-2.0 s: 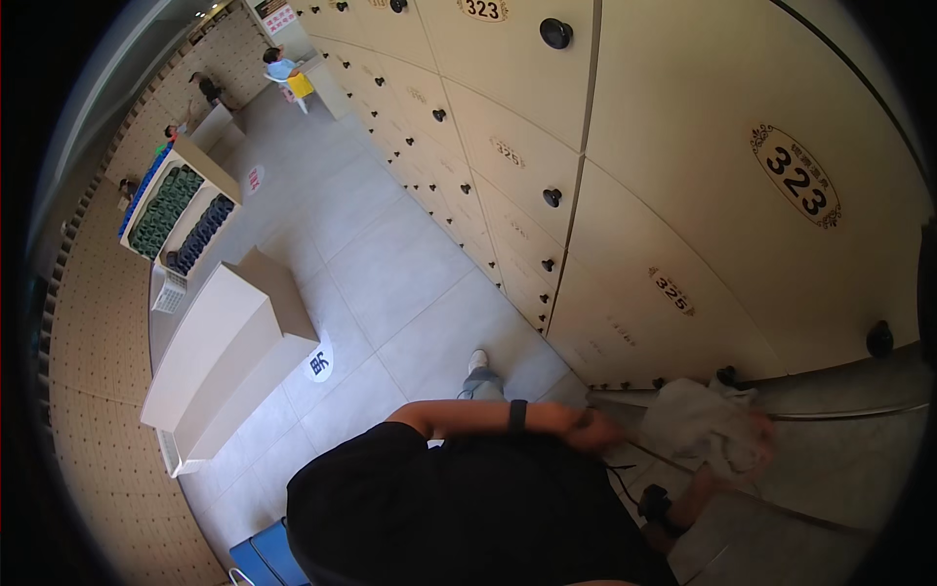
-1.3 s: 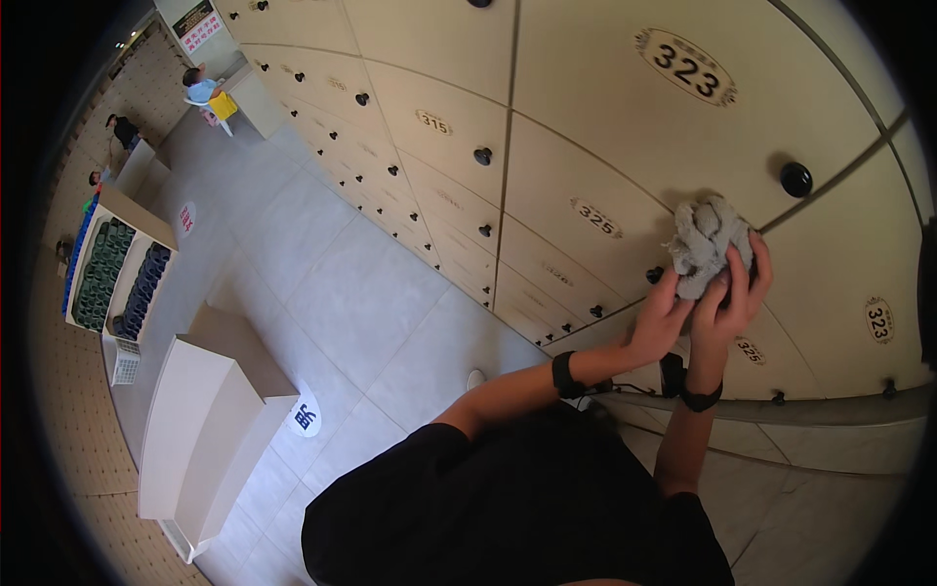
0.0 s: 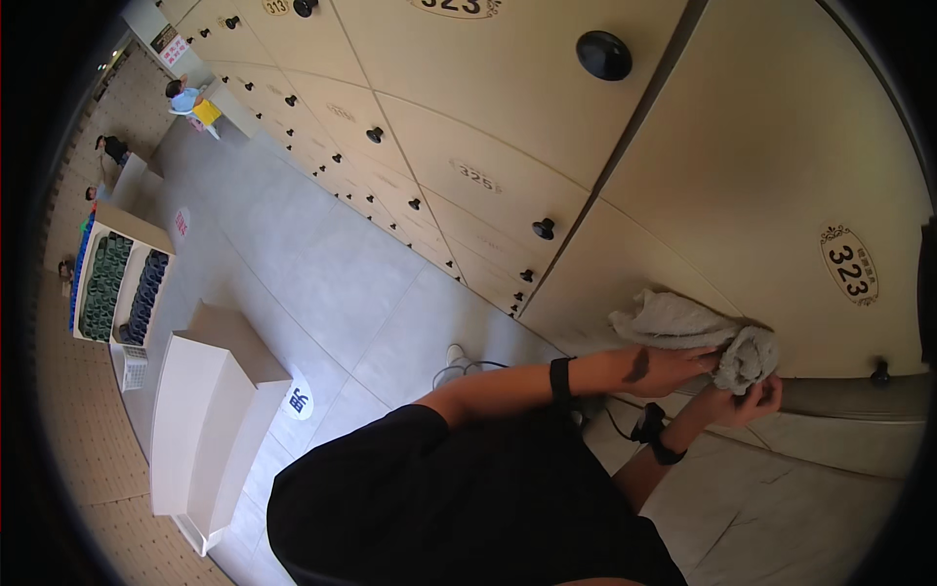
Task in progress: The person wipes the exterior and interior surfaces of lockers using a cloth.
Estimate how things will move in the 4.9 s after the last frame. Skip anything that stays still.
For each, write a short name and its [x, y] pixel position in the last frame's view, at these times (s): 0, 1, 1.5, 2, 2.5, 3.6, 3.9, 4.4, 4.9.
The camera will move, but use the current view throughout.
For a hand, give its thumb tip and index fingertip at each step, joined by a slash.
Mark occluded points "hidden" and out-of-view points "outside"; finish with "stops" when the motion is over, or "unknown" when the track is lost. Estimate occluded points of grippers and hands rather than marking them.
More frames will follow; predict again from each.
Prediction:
gray cleaning cloth: [717, 340] [455, 110] [360, 90] [290, 83] [287, 85] [234, 85] [249, 100] [261, 82] [300, 130]
left hand: [683, 376]/[718, 361] [444, 159]/[459, 131] [359, 137]/[362, 125] [285, 104]/[287, 89] [278, 106]/[283, 94] [242, 100]/[246, 94] [254, 115]/[259, 109] [266, 102]/[269, 92] [297, 154]/[303, 146]
right hand: [744, 354]/[755, 365] [448, 136]/[458, 95] [347, 117]/[348, 76] [287, 111]/[277, 96] [280, 107]/[276, 87] [225, 94]/[222, 90] [237, 111]/[236, 107] [249, 99]/[243, 89] [285, 150]/[284, 133]

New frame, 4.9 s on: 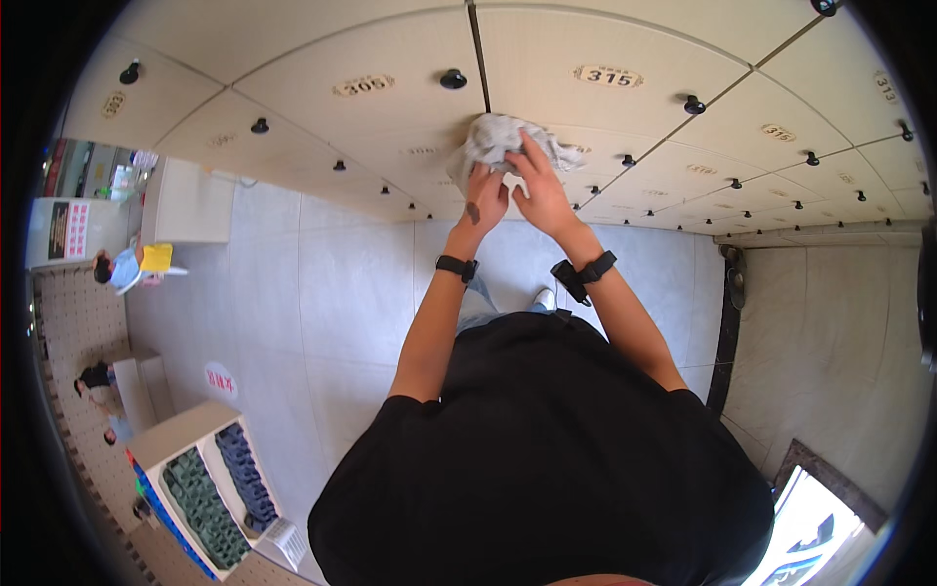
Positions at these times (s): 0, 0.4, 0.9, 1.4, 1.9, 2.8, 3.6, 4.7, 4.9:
gray cleaning cloth: [505, 145] [550, 206] [486, 165] [498, 167] [494, 181] [365, 317] [344, 182] [402, 205] [416, 156]
beige locker door 306: [422, 151] [422, 151] [422, 151] [422, 151] [418, 158] [358, 225] [342, 230] [352, 213] [352, 213]
left hand: [498, 186]/[505, 168] [522, 231]/[546, 204] [452, 185]/[467, 160] [480, 180]/[487, 147] [476, 187]/[483, 167] [349, 303]/[353, 289] [361, 247]/[335, 215] [413, 235]/[412, 205] [416, 180]/[414, 147]
right hand: [519, 185]/[507, 159] [552, 216]/[552, 189] [514, 176]/[518, 153] [504, 184]/[511, 158] [495, 195]/[496, 172] [378, 310]/[373, 307] [350, 158]/[358, 147] [425, 203]/[412, 194] [451, 149]/[442, 133]

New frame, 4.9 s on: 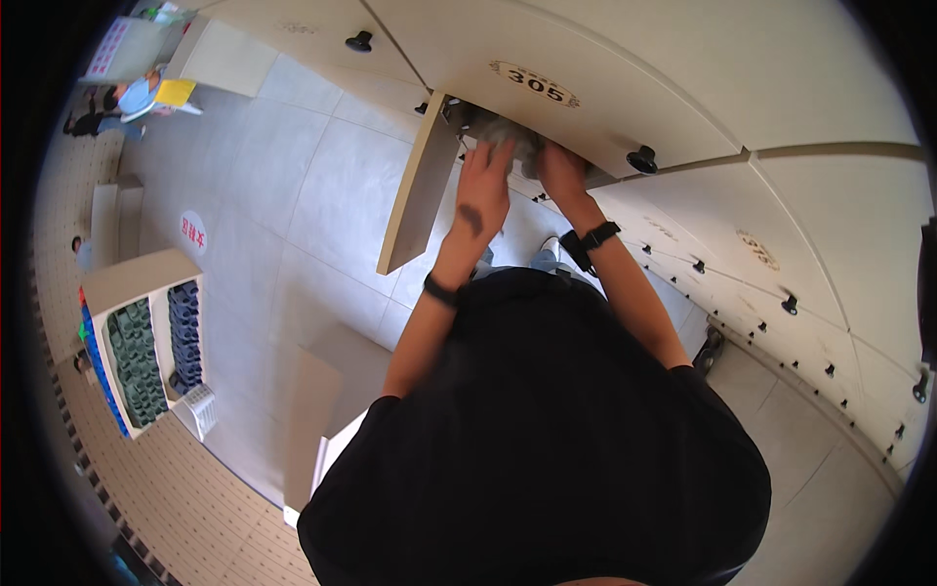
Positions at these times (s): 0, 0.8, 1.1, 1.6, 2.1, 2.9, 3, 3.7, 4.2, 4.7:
gray cleaning cloth: [505, 144] [539, 253] [480, 236] [358, 243] [442, 280] [518, 245] [521, 228] [565, 191] [562, 198] [629, 232]
beige locker door 306: [417, 183] [417, 183] [417, 183] [421, 162] [444, 148] [491, 172] [498, 170] [535, 161] stops
left hand: [497, 177]/[513, 142] [539, 217]/[548, 210] [423, 266]/[448, 256] [363, 244]/[369, 235] [455, 260]/[464, 241] [513, 212]/[514, 198] [519, 211]/[519, 199] [568, 192]/[554, 166] [553, 197]/[551, 173] [604, 214]/[607, 198]
right hand: [541, 148]/[540, 127] [557, 226]/[554, 225] [524, 221]/[505, 209] [362, 240]/[361, 237] [436, 251]/[427, 249] [540, 267]/[539, 254] [543, 265]/[544, 250] [580, 236]/[588, 219] [597, 235]/[593, 212] [674, 263]/[664, 249]

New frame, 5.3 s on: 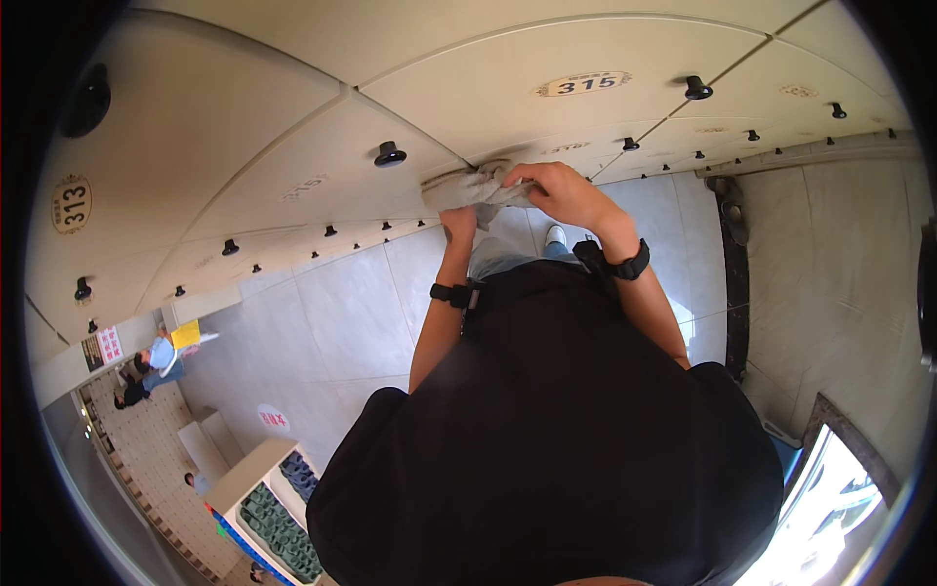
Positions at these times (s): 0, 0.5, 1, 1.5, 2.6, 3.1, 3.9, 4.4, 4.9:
gray cleaning cloth: [474, 190] [462, 200] [466, 238] [383, 336] [347, 314] [383, 222] [421, 196] [498, 235] [335, 303]
beige locker door 316: [384, 215] [384, 215] [442, 188] [400, 258] [325, 266] [311, 302] stops
left hand: [469, 188]/[468, 176] [476, 200]/[472, 193] [478, 231]/[474, 209] [396, 328]/[400, 311] [358, 324]/[344, 305] [368, 231]/[360, 209] [417, 212]/[408, 195] [488, 256]/[493, 249] [321, 347]/[311, 329]
right hand: [538, 193]/[513, 181] [477, 235]/[461, 223] [468, 260]/[462, 222] [401, 374]/[383, 352] [355, 287]/[334, 287] [429, 208]/[407, 202] [432, 213]/[418, 192] [509, 219]/[502, 206] [351, 283]/[333, 261]

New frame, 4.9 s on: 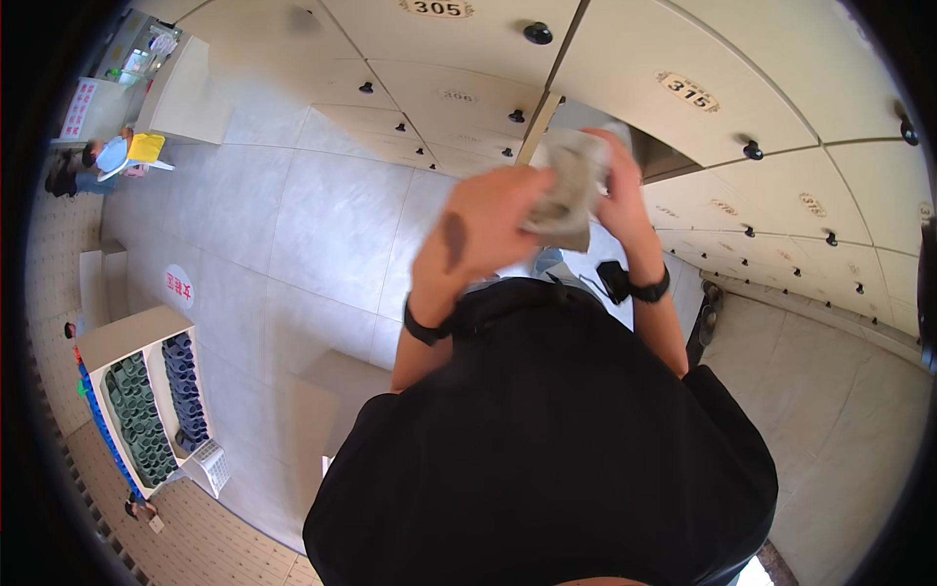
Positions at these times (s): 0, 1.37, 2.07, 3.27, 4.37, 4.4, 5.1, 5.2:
gray cleaning cloth: [568, 186] [611, 210] [647, 214] [736, 225] [751, 259] [748, 261] [602, 284] [603, 287]
beige locker door 316: [533, 144] [588, 158] [609, 145] stops
beige locker door 316: [723, 207] [723, 207] [723, 207] [723, 207] [729, 219] [727, 220] [669, 213] [665, 211]
left hand: [528, 219]/[535, 191] [604, 226]/[609, 197] [645, 184]/[646, 179] [708, 203]/[706, 190] [728, 244]/[718, 234] [727, 249]/[718, 238] [606, 271]/[612, 247] [602, 271]/[609, 249]
right hand: [569, 178]/[572, 147] [637, 226]/[649, 208] [654, 242]/[660, 226] [759, 251]/[759, 232] [775, 278]/[783, 267] [773, 277]/[780, 266] [630, 279]/[627, 273] [624, 279]/[620, 272]

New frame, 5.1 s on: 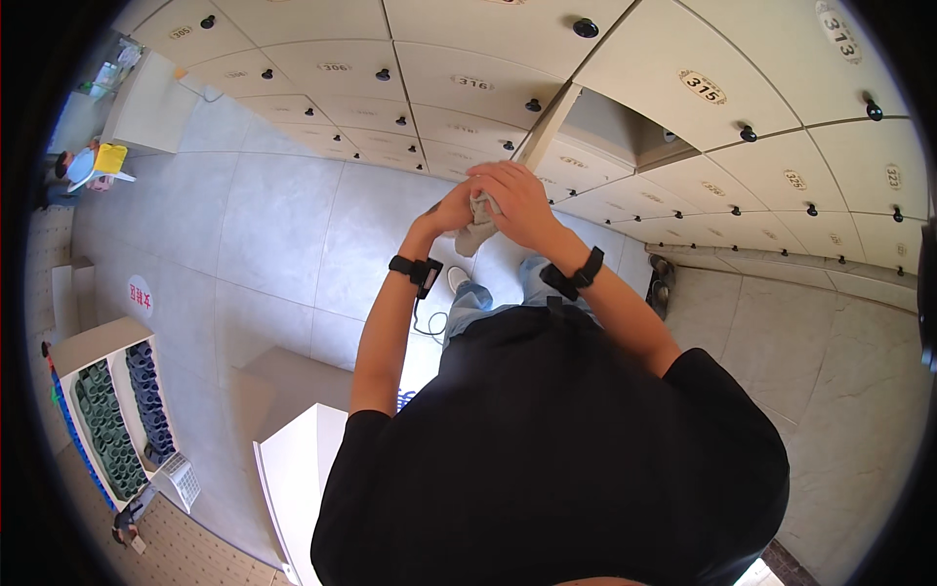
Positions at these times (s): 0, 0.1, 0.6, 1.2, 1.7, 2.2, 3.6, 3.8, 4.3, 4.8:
gray cleaning cloth: [477, 223] [479, 226] [480, 243] [521, 156] [513, 155] [518, 217] [603, 154] [601, 188] [596, 198] [521, 188]
left hand: [491, 216]/[496, 191] [487, 216]/[493, 193] [459, 245]/[463, 220] [510, 195]/[503, 165] [492, 184]/[483, 164] [503, 237]/[496, 212] [587, 167]/[594, 153] [591, 193]/[593, 183] [562, 215]/[557, 186] [508, 221]/[506, 190]
right hand: [496, 206]/[486, 196] [490, 207]/[480, 197] [495, 217]/[491, 212] [534, 123]/[537, 115] [542, 167]/[536, 159] [530, 201]/[523, 192] [608, 176]/[611, 158] [606, 184]/[603, 183] [645, 182]/[646, 185] [527, 219]/[533, 189]

